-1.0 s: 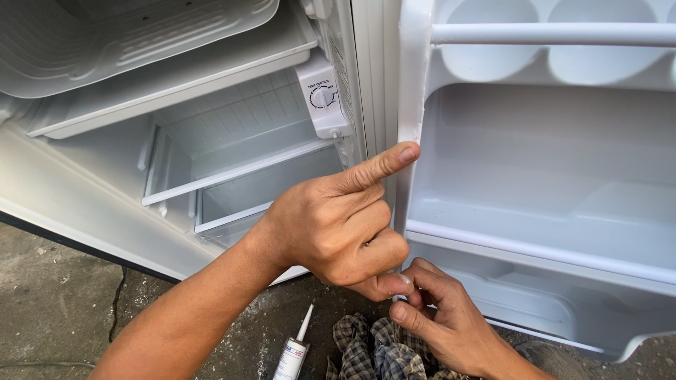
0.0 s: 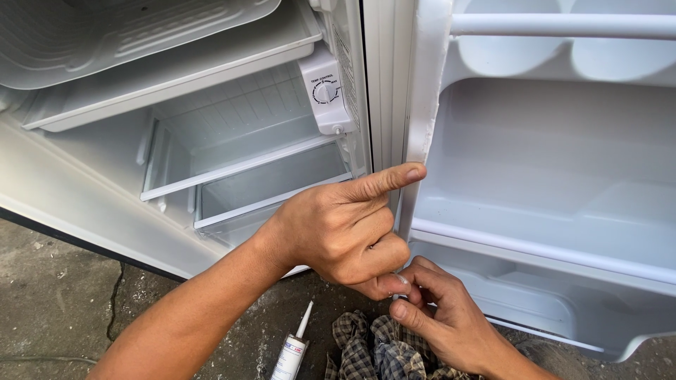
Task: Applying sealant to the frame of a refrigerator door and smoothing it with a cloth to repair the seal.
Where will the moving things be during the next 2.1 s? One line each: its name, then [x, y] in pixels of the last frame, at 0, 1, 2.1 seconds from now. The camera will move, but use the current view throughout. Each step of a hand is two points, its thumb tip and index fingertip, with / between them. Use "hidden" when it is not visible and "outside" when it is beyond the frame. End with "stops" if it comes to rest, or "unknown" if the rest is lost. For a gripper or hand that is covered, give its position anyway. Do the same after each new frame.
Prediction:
plaid cloth: [389, 349] [407, 375] [413, 379]
left hand: [421, 274]/[366, 253] [447, 273]/[395, 263] outside/[385, 335]
right hand: [390, 304]/[388, 302] [394, 314]/[391, 311] outside/[438, 344]

